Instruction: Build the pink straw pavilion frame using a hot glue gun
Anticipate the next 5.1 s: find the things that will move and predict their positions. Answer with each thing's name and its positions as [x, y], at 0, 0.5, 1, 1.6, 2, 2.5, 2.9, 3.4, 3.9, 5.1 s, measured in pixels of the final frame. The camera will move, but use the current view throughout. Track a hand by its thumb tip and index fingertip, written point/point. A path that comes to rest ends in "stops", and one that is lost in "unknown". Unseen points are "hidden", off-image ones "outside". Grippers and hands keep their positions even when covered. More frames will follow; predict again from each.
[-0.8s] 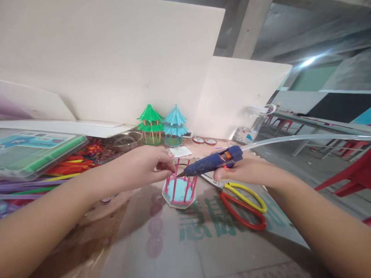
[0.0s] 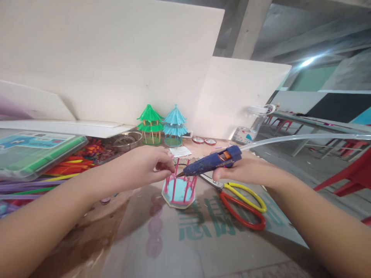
dark blue hot glue gun: hidden [223, 138] [187, 142] [189, 146] stops
left hand: [171, 172]/[174, 176] [165, 153]/[168, 160] [164, 141]/[162, 146] [166, 141]/[170, 137] [183, 160]/[186, 147] [173, 177]/[185, 169] [179, 176]/[183, 180] [181, 176]/[184, 180] [180, 177]/[183, 180] [175, 176]/[181, 177]

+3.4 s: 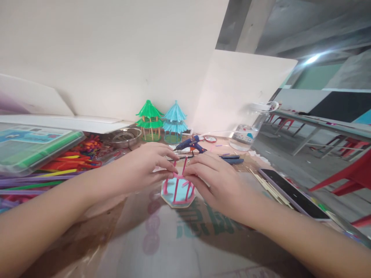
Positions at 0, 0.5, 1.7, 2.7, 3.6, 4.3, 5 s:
pink straw pavilion frame with light blue base: [178, 190] [178, 190] [178, 189] [178, 190] [177, 189] [180, 188] [176, 183]
left hand: [179, 173]/[182, 178] [178, 174]/[181, 177] [173, 173]/[180, 175] [174, 172]/[179, 175] [173, 168]/[180, 171] [151, 147]/[155, 143] [163, 178]/[166, 154]
right hand: [187, 174]/[182, 179] [189, 176]/[181, 181] [186, 177]/[183, 182] [187, 178]/[179, 178] [199, 164]/[195, 156] [208, 160]/[209, 164] [203, 160]/[205, 164]

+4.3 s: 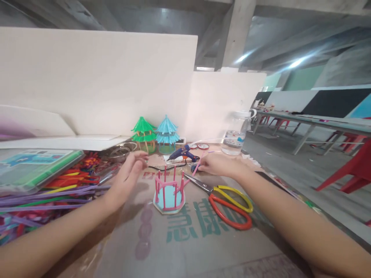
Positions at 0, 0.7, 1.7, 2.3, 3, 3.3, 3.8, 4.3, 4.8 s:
dark blue hot glue gun: [181, 152] [181, 152] [181, 152] [181, 152] [181, 152] [182, 158] [187, 153] [200, 140] [192, 157]
pink straw pavilion frame with light blue base: [169, 196] [167, 191] [168, 195] [169, 198] [168, 192] [169, 199] [164, 200] [154, 189] [160, 187]
left hand: [141, 161]/[147, 157] [157, 188]/[159, 166] [153, 201]/[162, 183] [157, 203]/[163, 182] [152, 193]/[159, 174] [154, 203]/[160, 178] [150, 202]/[157, 180] [135, 168]/[143, 168] [155, 181]/[159, 179]
right hand: [199, 168]/[201, 171] [195, 168]/[198, 172] [196, 169]/[199, 178] [197, 166]/[202, 176] [197, 159]/[198, 152] [186, 163]/[189, 160] unknown

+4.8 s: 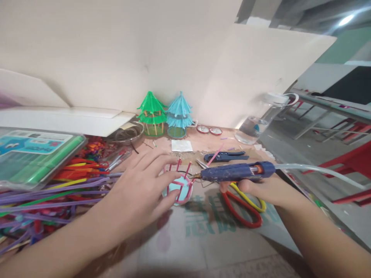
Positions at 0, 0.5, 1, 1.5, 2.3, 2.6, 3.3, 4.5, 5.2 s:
dark blue hot glue gun: [238, 172] [230, 177] [229, 178] [226, 179] [225, 179] [226, 179] [236, 157] stops
left hand: [178, 186]/[180, 180] [177, 180]/[175, 182] [176, 179]/[175, 182] [175, 179]/[175, 181] [175, 179]/[176, 181] [176, 179]/[176, 182] [178, 181]/[178, 184] [178, 183]/[179, 186] [167, 179]/[176, 173]
right hand: [240, 186]/[222, 193] [225, 190]/[219, 189] [216, 191]/[216, 186] [213, 191]/[218, 189] [214, 190]/[212, 183] [216, 191]/[219, 186] [234, 163]/[220, 176] stops

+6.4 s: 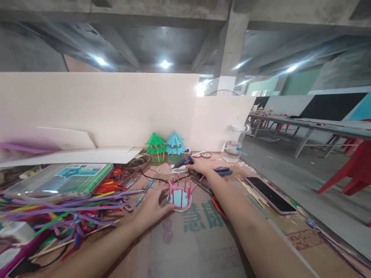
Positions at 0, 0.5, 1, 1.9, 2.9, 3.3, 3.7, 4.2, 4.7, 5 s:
left hand: [173, 205]/[172, 191] [172, 205]/[170, 197] [171, 204]/[170, 201] [170, 199]/[172, 204] stops
right hand: [185, 165]/[187, 163] [185, 166]/[186, 162] [198, 169]/[195, 169] [190, 191]/[191, 196] [183, 206]/[180, 209] [191, 191]/[190, 194] [175, 190]/[174, 190] [174, 193]/[173, 192] [176, 191]/[174, 194] [176, 192]/[175, 195]

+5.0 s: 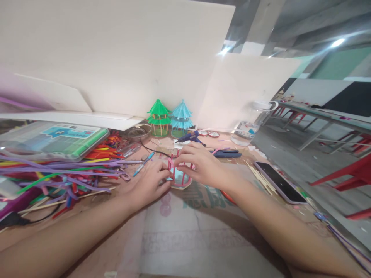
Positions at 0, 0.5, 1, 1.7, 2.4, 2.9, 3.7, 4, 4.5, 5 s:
left hand: [171, 180]/[172, 180] [170, 176]/[167, 177] [188, 149]/[189, 152] [182, 157]/[182, 161] [184, 159]/[186, 154] [186, 151]/[183, 151] [186, 155]/[179, 158] [185, 159]/[183, 162] [183, 161]/[182, 161] [185, 158]/[178, 160]
right hand: [177, 166]/[174, 170] [186, 161]/[184, 159] [188, 159]/[185, 159] [184, 172]/[177, 166] [200, 147]/[190, 146] [191, 159]/[174, 153] [186, 168]/[179, 161] [184, 165]/[179, 160] [182, 164]/[181, 164] [206, 138]/[207, 147]

